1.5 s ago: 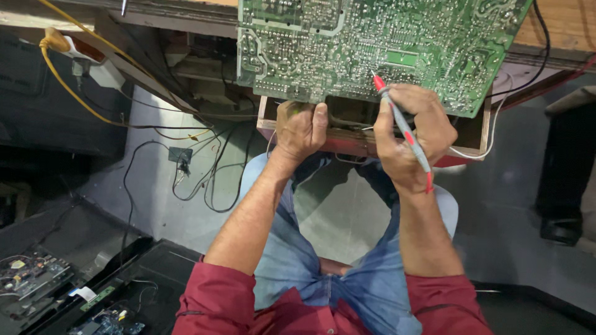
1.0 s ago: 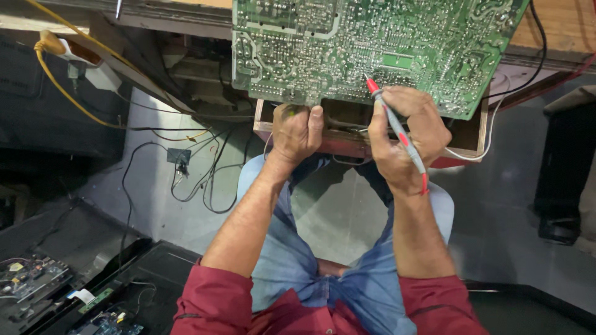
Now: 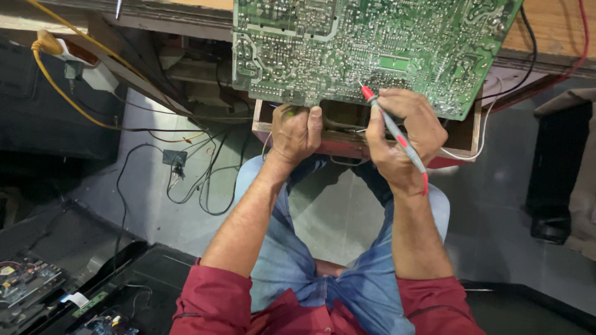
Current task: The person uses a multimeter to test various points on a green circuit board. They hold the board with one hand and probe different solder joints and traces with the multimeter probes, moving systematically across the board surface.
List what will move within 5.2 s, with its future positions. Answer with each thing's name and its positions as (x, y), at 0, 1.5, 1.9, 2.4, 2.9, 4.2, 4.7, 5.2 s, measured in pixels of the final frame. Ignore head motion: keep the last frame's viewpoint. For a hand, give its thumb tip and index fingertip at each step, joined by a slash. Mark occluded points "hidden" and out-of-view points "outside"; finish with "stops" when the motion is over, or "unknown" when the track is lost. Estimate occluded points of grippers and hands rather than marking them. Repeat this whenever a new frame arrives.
red and grey multimeter probe: (396, 133) (388, 132) (388, 125) (393, 113) (396, 104) (393, 113) (393, 115) (402, 113)
left hand: (318, 108)/(316, 116) (315, 110)/(312, 121) (316, 104)/(314, 113) (324, 91)/(319, 107) (329, 84)/(324, 102) (328, 92)/(323, 106) stops
right hand: (377, 107)/(382, 102) (367, 108)/(376, 100) (367, 104)/(375, 97) (371, 90)/(380, 84) (375, 88)/(382, 85) (372, 93)/(381, 87) (371, 94)/(380, 87) (383, 90)/(392, 83)

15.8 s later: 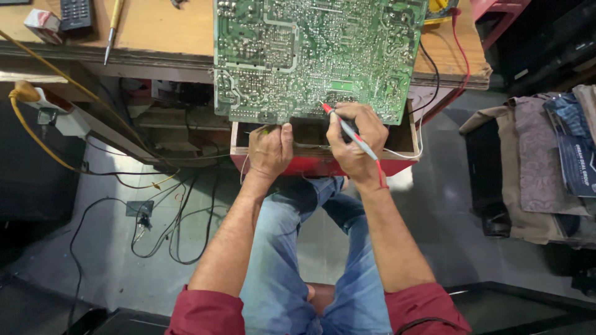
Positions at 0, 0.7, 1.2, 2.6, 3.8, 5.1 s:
red and grey multimeter probe: (352, 134) (353, 134) (353, 134) (350, 136) (341, 139) (432, 24)
left hand: (289, 124)/(286, 133) (291, 125)/(287, 136) (291, 125)/(287, 137) (289, 126)/(284, 139) (278, 129)/(276, 142) (277, 130)/(278, 137)
right hand: (333, 116)/(339, 113) (334, 117)/(340, 114) (334, 117)/(340, 114) (333, 117)/(339, 114) (325, 121)/(332, 116) (441, 18)/(438, 14)

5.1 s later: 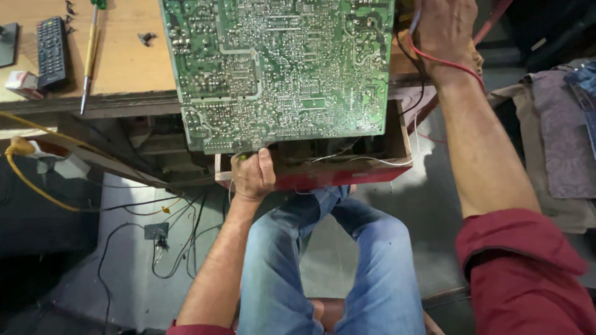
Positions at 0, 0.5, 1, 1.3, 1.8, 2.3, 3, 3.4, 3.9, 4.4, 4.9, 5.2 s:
red and grey multimeter probe: (416, 17) (413, 23) (442, 45) (464, 61) (423, 103) (416, 105) (413, 101) stops
left hand: (265, 149)/(268, 154) (266, 151)/(270, 157) (267, 152)/(270, 160) (266, 152)/(271, 153) (266, 150)/(269, 149) (267, 149)/(269, 149) (267, 148)/(272, 143) (269, 147)/(272, 146) stops

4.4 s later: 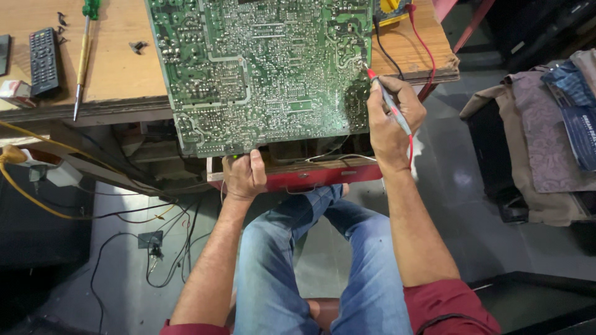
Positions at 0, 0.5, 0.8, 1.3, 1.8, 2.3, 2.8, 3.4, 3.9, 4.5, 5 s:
left hand: (257, 151)/(260, 156) (258, 152)/(262, 152) (258, 152)/(262, 155) (259, 152)/(267, 144) (258, 154)/(267, 144) (258, 152)/(267, 144) (258, 153)/(266, 145) (258, 152)/(268, 145) (259, 152)/(268, 145) (258, 152)/(262, 159) (321, 155)/(325, 130)

